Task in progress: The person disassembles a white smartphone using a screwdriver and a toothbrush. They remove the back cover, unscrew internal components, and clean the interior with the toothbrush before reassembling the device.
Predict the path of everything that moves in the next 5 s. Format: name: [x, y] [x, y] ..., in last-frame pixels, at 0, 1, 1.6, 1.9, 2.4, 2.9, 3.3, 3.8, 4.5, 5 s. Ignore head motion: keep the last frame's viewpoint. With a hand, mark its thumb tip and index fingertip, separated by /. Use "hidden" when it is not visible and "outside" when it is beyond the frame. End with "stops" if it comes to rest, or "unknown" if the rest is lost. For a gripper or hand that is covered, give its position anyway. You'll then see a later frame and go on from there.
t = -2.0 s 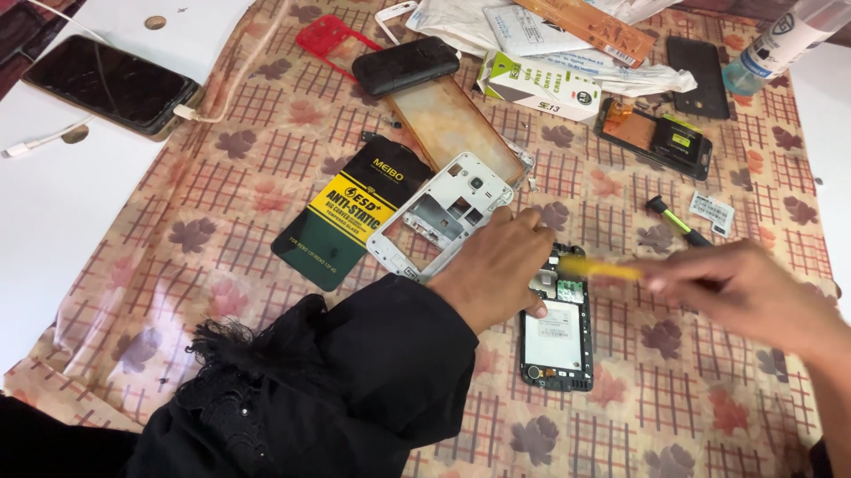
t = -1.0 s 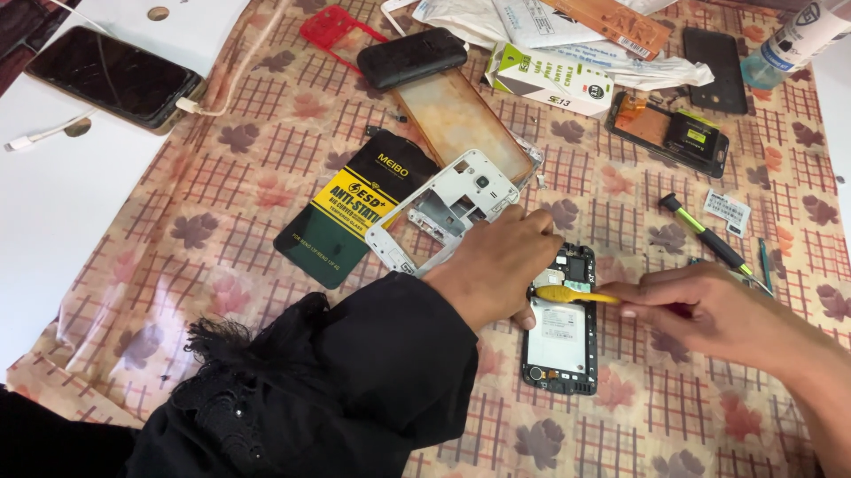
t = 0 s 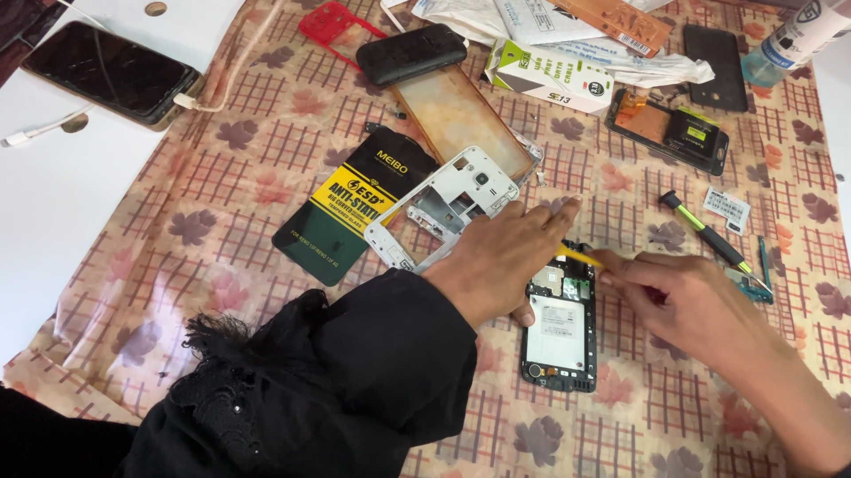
yellow and pink toothbrush: [625, 275] [648, 282] [652, 292] [657, 287] [668, 286] [689, 307] [651, 314] [673, 311] [692, 318] [707, 294]
left hand: [520, 329]/[572, 195] [514, 325]/[563, 200] [514, 326]/[562, 203] [512, 327]/[560, 208] [512, 323]/[561, 220] [519, 325]/[564, 224] [524, 324]/[542, 265] [538, 342]/[536, 273] [530, 341]/[531, 276] [530, 340]/[530, 278]
right hand: [621, 290]/[606, 280] [624, 289]/[602, 274] [649, 303]/[643, 293] [646, 301]/[638, 285] [671, 306]/[660, 290] [679, 324]/[662, 309] [648, 338]/[629, 318] [666, 335]/[647, 318] [681, 333]/[654, 316] [696, 313]/[681, 303]

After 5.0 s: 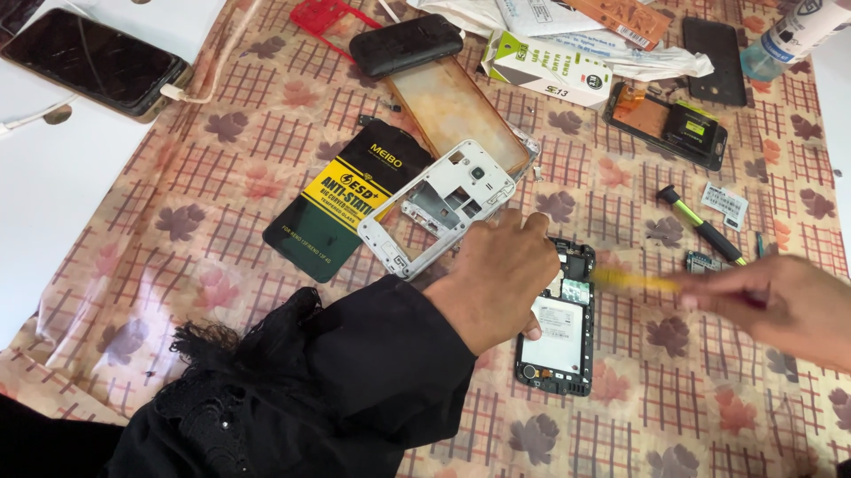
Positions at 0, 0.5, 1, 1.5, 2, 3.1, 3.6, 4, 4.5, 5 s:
yellow and pink toothbrush: [702, 289] [682, 276] [694, 283] [696, 275] [673, 267] [651, 285] [669, 294] [696, 329] [678, 359] [668, 372]
left hand: [526, 336]/[526, 274] [526, 332]/[530, 270] [525, 326]/[528, 269] [528, 334]/[528, 269] [525, 329]/[530, 268] [523, 325]/[535, 247] [519, 323]/[535, 244] [524, 337]/[529, 257] stops
right hand: [691, 309]/[677, 299] [674, 294]/[657, 277] [677, 300]/[662, 289] [681, 286]/[667, 272] [672, 280]/[664, 258] [642, 294]/[632, 275] [656, 317]/[641, 299] [682, 353]/[659, 340] [665, 380]/[638, 368] [649, 394]/[617, 384]

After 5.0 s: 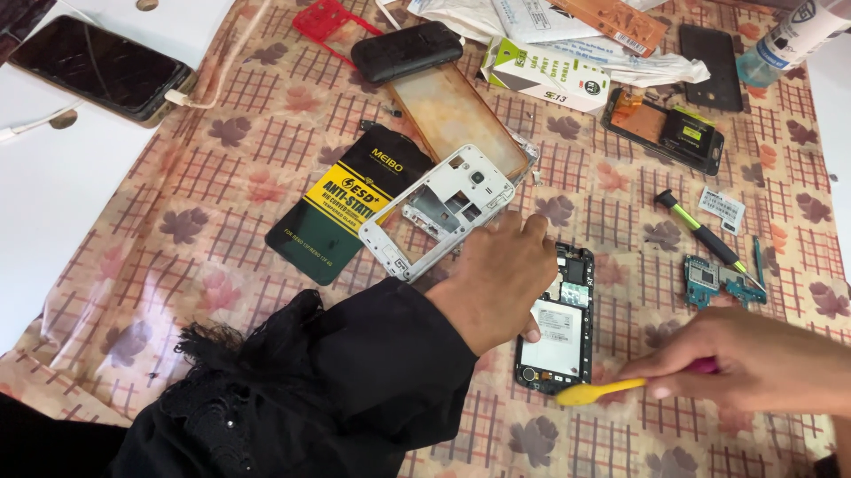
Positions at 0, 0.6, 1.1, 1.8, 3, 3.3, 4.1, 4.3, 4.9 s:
yellow and pink toothbrush: [668, 376] [657, 364] [647, 364] [625, 366] [765, 244] [756, 249] stops
narrow L-shaped teal circuit board: [759, 274] [759, 274] [759, 274] [759, 274] [759, 274] [759, 274] [764, 267] [809, 260] [603, 363]
right hand: [648, 398]/[617, 387] [638, 386]/[613, 380] [625, 386]/[597, 378] [626, 386]/[581, 364] [752, 222]/[744, 192] [745, 239]/[755, 213] [744, 264]/[756, 242] [781, 204]/[794, 205] [617, 426]/[587, 389]

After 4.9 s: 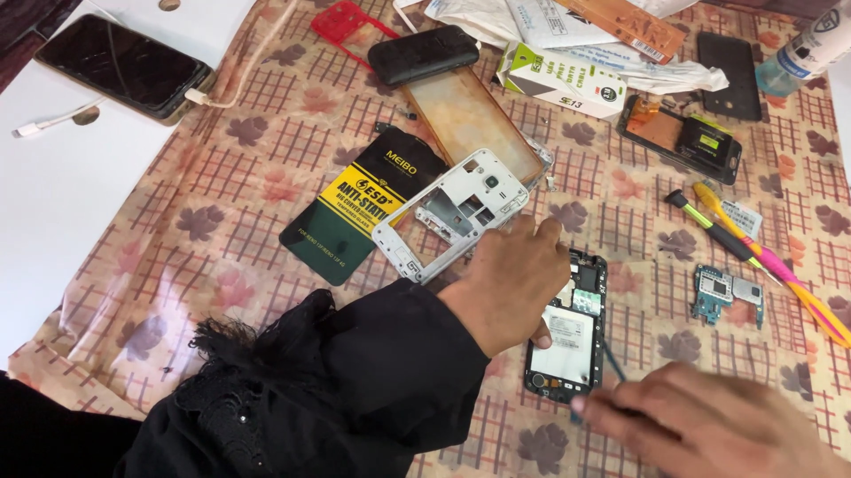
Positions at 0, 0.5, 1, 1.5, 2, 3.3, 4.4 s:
narrow L-shaped teal circuit board: [616, 372] [594, 369] [595, 360] [597, 353] [587, 368] stops
left hand: [532, 329]/[542, 267] [531, 339]/[542, 269] [533, 338]/[543, 269] [531, 337]/[541, 271] [553, 375]/[561, 317] [542, 380]/[570, 309] [545, 385]/[575, 301]
right hand: [624, 436]/[594, 398] [618, 454]/[578, 411] [615, 433]/[587, 403] [618, 429]/[590, 404] [604, 411]/[584, 406] [602, 417]/[585, 405] [611, 422]/[588, 395]

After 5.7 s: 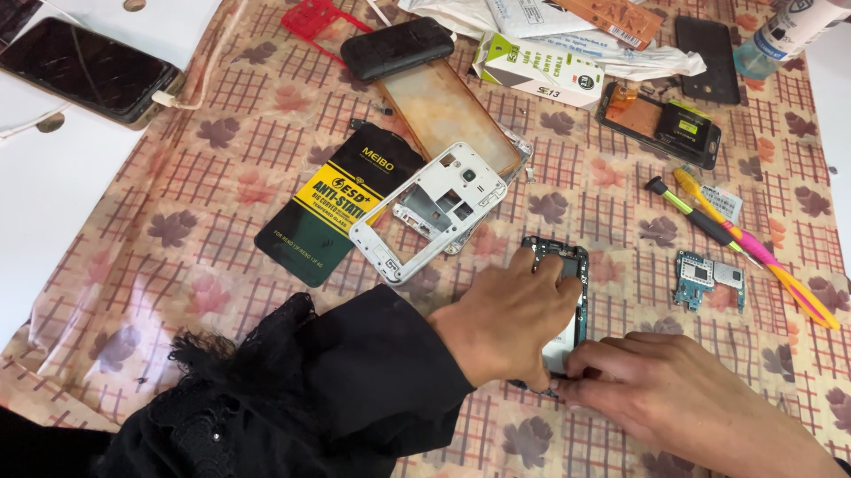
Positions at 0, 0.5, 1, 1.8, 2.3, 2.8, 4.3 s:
yellow and pink toothbrush: [751, 246] [751, 246] [751, 246] [760, 237] [644, 385] [670, 389] [758, 260]
left hand: [532, 383]/[551, 300] [528, 377]/[556, 293] [533, 376]/[552, 292] [535, 375]/[557, 287] [536, 377]/[559, 288] [540, 377]/[568, 284] [545, 313]/[549, 269]
right hand: [596, 402]/[574, 394] [595, 393]/[579, 388] [759, 239]/[763, 223] [764, 257]/[749, 235] [678, 397]/[621, 380] [690, 393]/[652, 383] [731, 293]/[744, 270]

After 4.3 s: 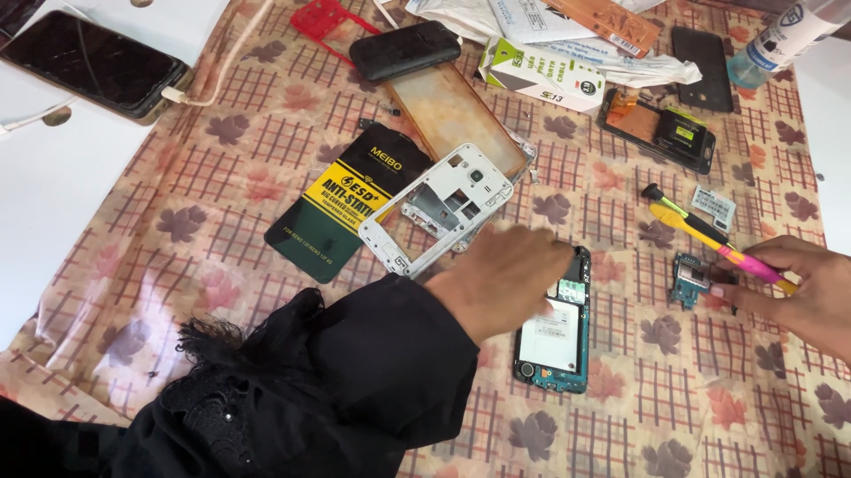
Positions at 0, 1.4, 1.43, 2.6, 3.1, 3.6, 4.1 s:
yellow and pink toothbrush: [749, 263] [639, 342] [641, 340] [697, 279] [693, 280] [665, 366] [625, 423]
teal motherboard with metal shields: [702, 281] [561, 265] [561, 265] [561, 283] stops
left hand: [543, 313]/[546, 270] [544, 261]/[554, 216] [543, 265]/[552, 221] [538, 300]/[539, 255] [533, 291]/[540, 258] [537, 293]/[545, 255] [536, 302]/[537, 262]
right hand: [720, 295]/[733, 273] [618, 326]/[616, 302] [618, 323]/[618, 300] [684, 271]/[684, 247] [686, 276]/[680, 246] [616, 342]/[614, 330] [576, 402]/[576, 374]

